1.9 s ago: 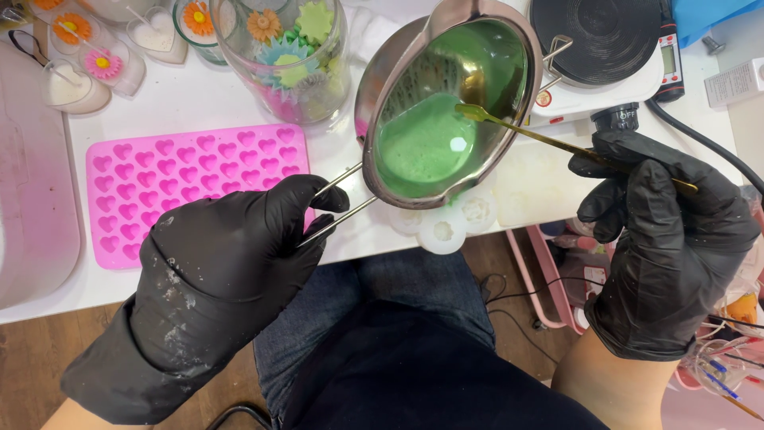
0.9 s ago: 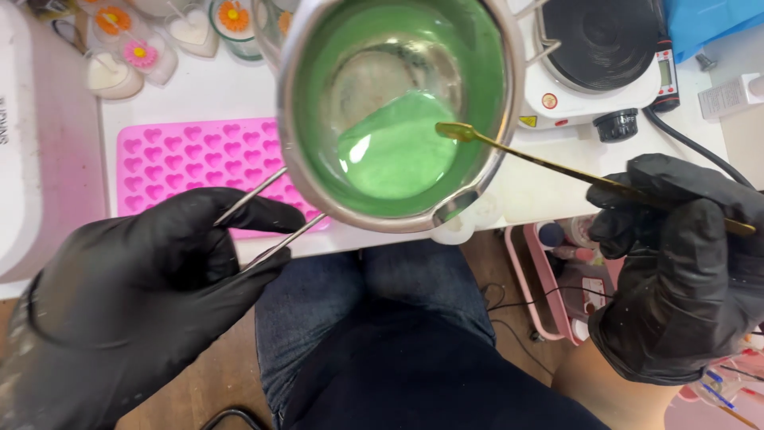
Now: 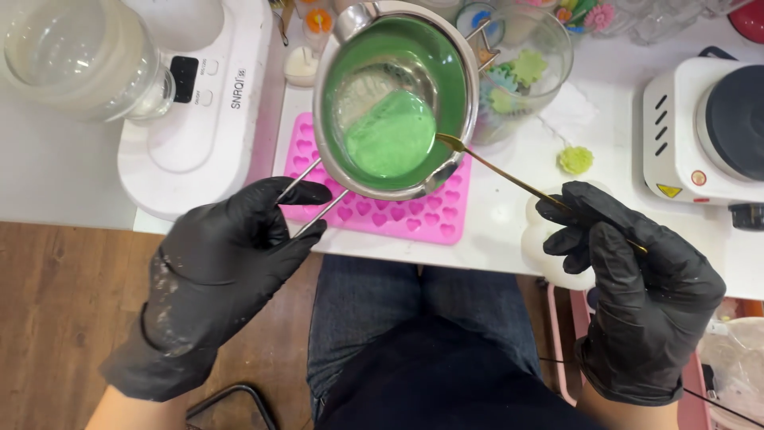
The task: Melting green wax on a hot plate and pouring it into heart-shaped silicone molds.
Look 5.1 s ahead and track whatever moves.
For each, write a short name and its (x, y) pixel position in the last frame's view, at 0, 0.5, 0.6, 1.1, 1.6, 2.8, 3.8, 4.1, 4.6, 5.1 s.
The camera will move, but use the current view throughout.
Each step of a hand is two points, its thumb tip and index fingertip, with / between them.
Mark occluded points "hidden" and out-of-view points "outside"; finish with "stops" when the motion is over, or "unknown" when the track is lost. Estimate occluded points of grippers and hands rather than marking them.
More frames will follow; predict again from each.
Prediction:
stainless steel melting pot: (396, 100) (380, 100) (369, 101) (361, 108) (365, 104) (372, 101) (372, 101) (371, 102) (372, 100) (366, 94)
long gold stirring spoon: (541, 196) (516, 194) (504, 196) (482, 195) (478, 184) stops
left hand: (315, 234)/(304, 183) (305, 241)/(296, 184) (299, 245)/(292, 185) (307, 233)/(301, 187) (310, 222)/(303, 175) (310, 212)/(302, 163) (310, 212)/(304, 163) (309, 213)/(302, 162) stops
right hand: (595, 218)/(586, 187) (565, 227)/(558, 191) (551, 235)/(542, 194) (518, 235)/(509, 193) (511, 224)/(507, 186) (504, 229)/(499, 185) (504, 229)/(499, 185) (503, 228)/(498, 184) (505, 228)/(500, 185) (508, 229)/(504, 192)

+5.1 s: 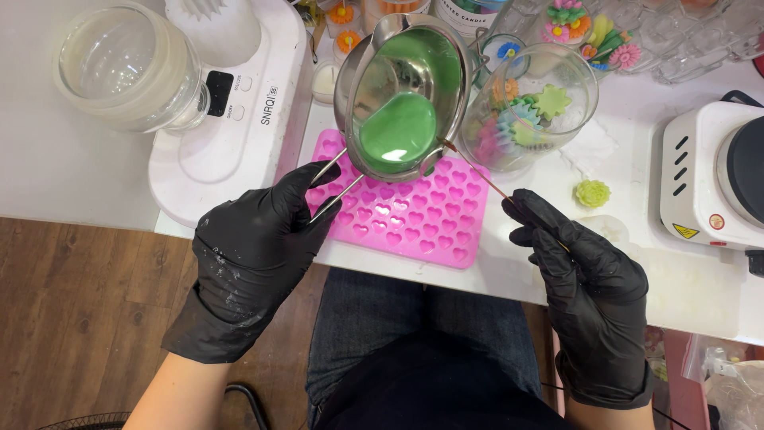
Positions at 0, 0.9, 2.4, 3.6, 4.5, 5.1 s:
stainless steel melting pot: (402, 98) (399, 109) (402, 110) (400, 105) (396, 120) (394, 123)
left hand: (334, 207)/(331, 158) (329, 216)/(326, 167) (332, 213)/(329, 166) (330, 215)/(327, 161) (333, 226)/(323, 173) (328, 226)/(321, 176)

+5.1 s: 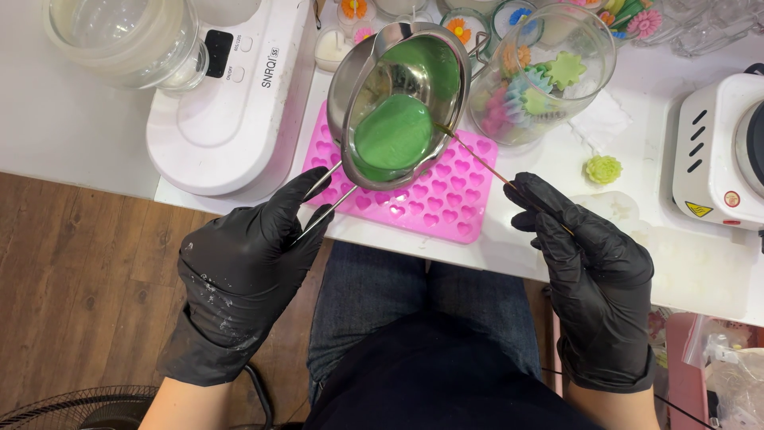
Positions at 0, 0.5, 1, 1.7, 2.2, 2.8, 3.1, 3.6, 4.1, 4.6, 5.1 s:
stainless steel melting pot: (399, 105) (399, 106) (400, 105) (401, 103) (400, 101) (400, 99) (406, 110) (409, 120) stops
left hand: (329, 214)/(321, 161) (330, 214)/(320, 163) (328, 213)/(321, 163) (330, 216)/(326, 163) (331, 212)/(322, 161) (331, 217)/(321, 159) (335, 226)/(326, 170) (336, 235)/(331, 180) (331, 231)/(329, 179) stops

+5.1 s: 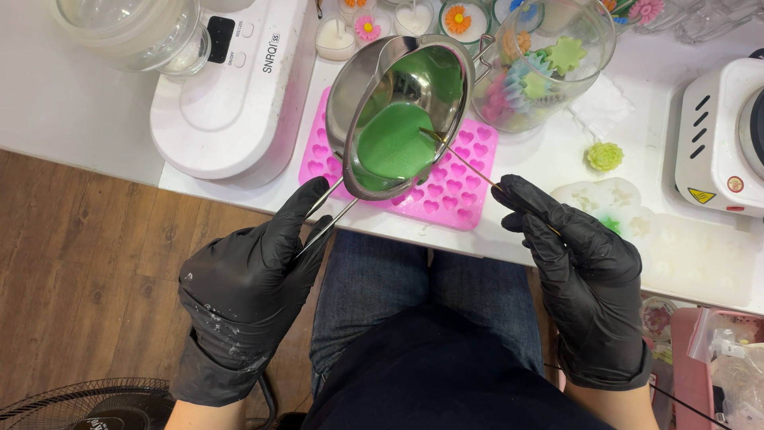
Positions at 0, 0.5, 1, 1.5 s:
stainless steel melting pot: (400, 116) (393, 111) (383, 100) (382, 91)
long gold stirring spoon: (491, 183) (488, 183) (486, 181) (518, 173)
left hand: (324, 227)/(316, 177) (321, 228)/(314, 173) (319, 221)/(305, 164) (313, 239)/(293, 174)
right hand: (523, 229)/(520, 183) (519, 229)/(516, 183) (519, 228)/(513, 179) (568, 222)/(559, 178)

